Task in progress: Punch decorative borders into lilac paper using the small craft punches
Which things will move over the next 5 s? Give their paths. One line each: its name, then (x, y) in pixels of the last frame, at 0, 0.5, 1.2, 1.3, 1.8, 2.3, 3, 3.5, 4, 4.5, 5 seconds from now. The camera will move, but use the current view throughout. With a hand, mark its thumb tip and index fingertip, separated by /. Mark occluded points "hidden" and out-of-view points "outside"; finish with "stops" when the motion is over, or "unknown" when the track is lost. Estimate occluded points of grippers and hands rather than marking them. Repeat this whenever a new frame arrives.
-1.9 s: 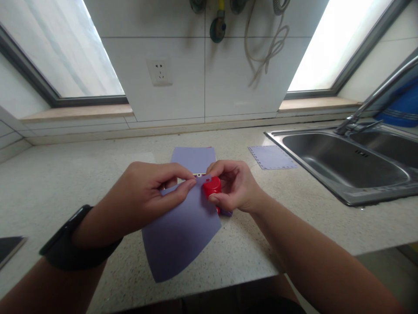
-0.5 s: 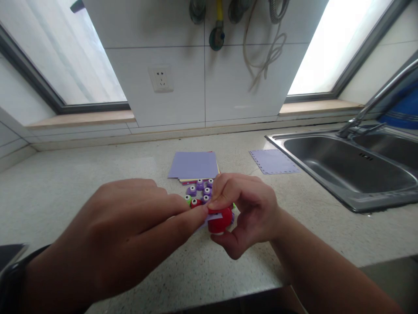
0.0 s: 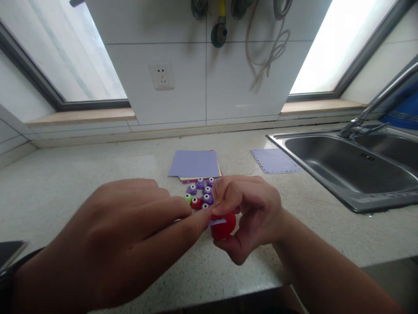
lilac paper sheet: (214, 222) (206, 220) (209, 230) (211, 236) (205, 231) (174, 234) (178, 242) (179, 238) (181, 234) (181, 235) (184, 240)
red craft punch: (223, 225) (222, 221) (215, 233) (217, 238) (217, 233) (215, 200) (239, 155) (245, 157) (249, 158) (240, 154) (225, 164)
right hand: (218, 238)/(223, 223) (214, 238)/(222, 219) (203, 254)/(220, 231) (202, 264)/(222, 236) (207, 247)/(214, 229) (213, 221)/(207, 193) (243, 155)/(233, 151) (256, 150)/(235, 151) (257, 148)/(234, 152) (246, 148)/(237, 148) (222, 159)/(221, 165)

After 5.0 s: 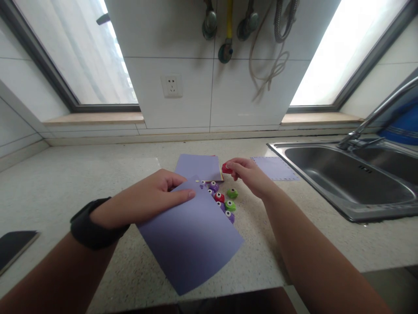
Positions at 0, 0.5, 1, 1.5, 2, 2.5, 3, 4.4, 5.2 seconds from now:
lilac paper sheet: (189, 234) (183, 232) (174, 229) (175, 229) (175, 230) (176, 230) (180, 227) (182, 229) (174, 229)
red craft punch: (227, 168) (225, 183) (223, 189) (224, 190) (231, 193) stops
purple craft punch: (214, 186) (214, 186) (214, 186) (214, 186) (214, 186) (214, 186) (216, 180) (236, 168) (232, 175)
left hand: (195, 199)/(190, 206) (189, 191)/(188, 199) (185, 197)/(183, 202) (185, 197)/(184, 201) (184, 198)/(186, 201) (185, 198)/(186, 201) (183, 201)/(187, 194) (171, 222)/(156, 200) (176, 226)/(174, 187)
right hand: (225, 164)/(223, 170) (223, 183)/(223, 184) (221, 187)/(226, 190) (223, 187)/(223, 189) (225, 182)/(231, 187) (216, 188)/(217, 185) (221, 185)/(220, 181) (224, 171)/(222, 163) (220, 179)/(218, 171)

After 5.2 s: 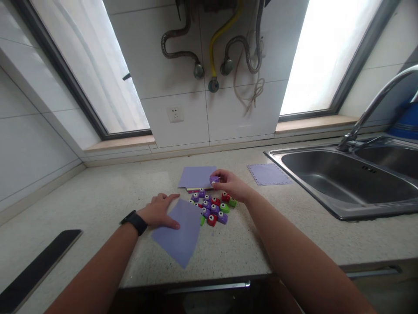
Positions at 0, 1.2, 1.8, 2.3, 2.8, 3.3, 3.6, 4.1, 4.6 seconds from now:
lilac paper sheet: (178, 230) (190, 190) (189, 183) (191, 188) (193, 189) (193, 191) stops
purple craft punch: (215, 180) (224, 162) (223, 168) (221, 171) (217, 174) (214, 179) stops
left hand: (179, 227)/(178, 196) (185, 179)/(185, 176) (184, 182)/(180, 173) (185, 183)/(182, 182) (187, 184)/(184, 186) stops
right hand: (212, 185)/(211, 179) (221, 165)/(221, 161) (221, 175)/(224, 165) (217, 178)/(220, 168) (214, 178)/(215, 171) (211, 186)/(213, 177) stops

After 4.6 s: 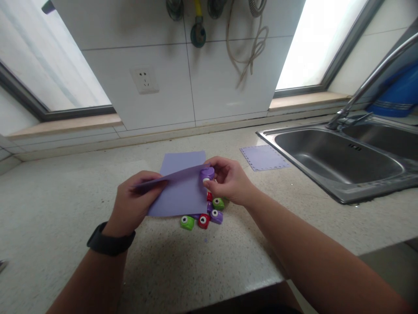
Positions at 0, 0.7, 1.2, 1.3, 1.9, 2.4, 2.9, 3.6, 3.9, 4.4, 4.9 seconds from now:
lilac paper sheet: (178, 190) (176, 191) (176, 190) (176, 190) (176, 189) (178, 192) (173, 193) (174, 210) (172, 192) (171, 178) (171, 181)
purple craft punch: (208, 175) (208, 175) (208, 176) (207, 176) (208, 176) (211, 182) (213, 193) (221, 207) (215, 201) (211, 171) (215, 166)
left hand: (165, 183)/(162, 181) (163, 185)/(161, 181) (164, 184)/(162, 182) (164, 185)/(161, 182) (164, 186)/(161, 182) (164, 189)/(161, 184) (166, 196)/(164, 193) (158, 207)/(161, 198) (157, 196)/(156, 191) (156, 180)/(152, 173) (153, 176)/(149, 167)
right hand: (201, 184)/(203, 170) (202, 187)/(202, 171) (202, 188)/(202, 172) (202, 188)/(202, 172) (202, 188)/(203, 173) (205, 192)/(211, 177) (207, 204)/(214, 191) (201, 229)/(210, 209) (201, 210)/(193, 187) (205, 183)/(207, 164) (209, 172)/(210, 160)

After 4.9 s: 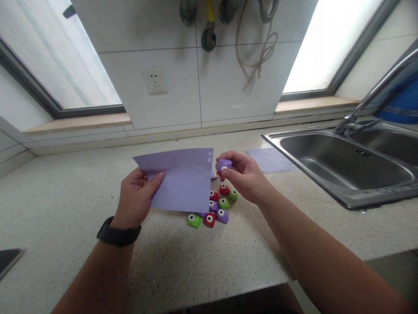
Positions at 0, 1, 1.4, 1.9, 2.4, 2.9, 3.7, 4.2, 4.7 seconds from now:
purple craft punch: (224, 167) (219, 169) (216, 172) (216, 173) (217, 174) (218, 173) (221, 179) (220, 177) (219, 175)
left hand: (164, 174)/(159, 165) (168, 177)/(164, 168) (167, 178)/(163, 167) (167, 178)/(163, 168) (168, 179)/(164, 170) (169, 178)/(164, 171) stops
right hand: (219, 172)/(219, 161) (214, 174)/(216, 163) (211, 179)/(214, 167) (211, 183)/(213, 168) (211, 179)/(214, 168) (211, 182)/(215, 169) (213, 192)/(218, 173) stops

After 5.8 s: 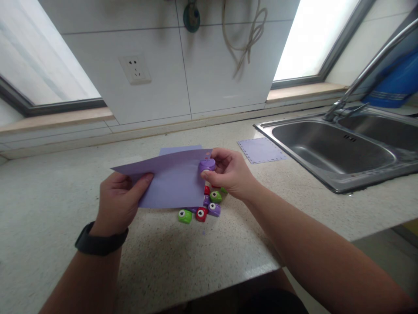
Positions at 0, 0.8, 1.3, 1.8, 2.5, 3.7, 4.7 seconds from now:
lilac paper sheet: (169, 179) (158, 193) (157, 192) (159, 191) (160, 185) (152, 181) (150, 171)
purple craft punch: (207, 166) (212, 191) (209, 191) (211, 199) (204, 201) (201, 180) (201, 169)
left hand: (152, 176)/(147, 169) (132, 191)/(142, 180) (140, 186)/(142, 180) (140, 190)/(144, 182) (142, 188)/(144, 184) (130, 187)/(131, 177) (136, 170)/(131, 165)
right hand: (198, 179)/(205, 162) (198, 205)/(199, 186) (197, 203)/(195, 186) (203, 208)/(206, 197) (193, 215)/(201, 200) (198, 193)/(200, 175) (199, 181)/(203, 167)

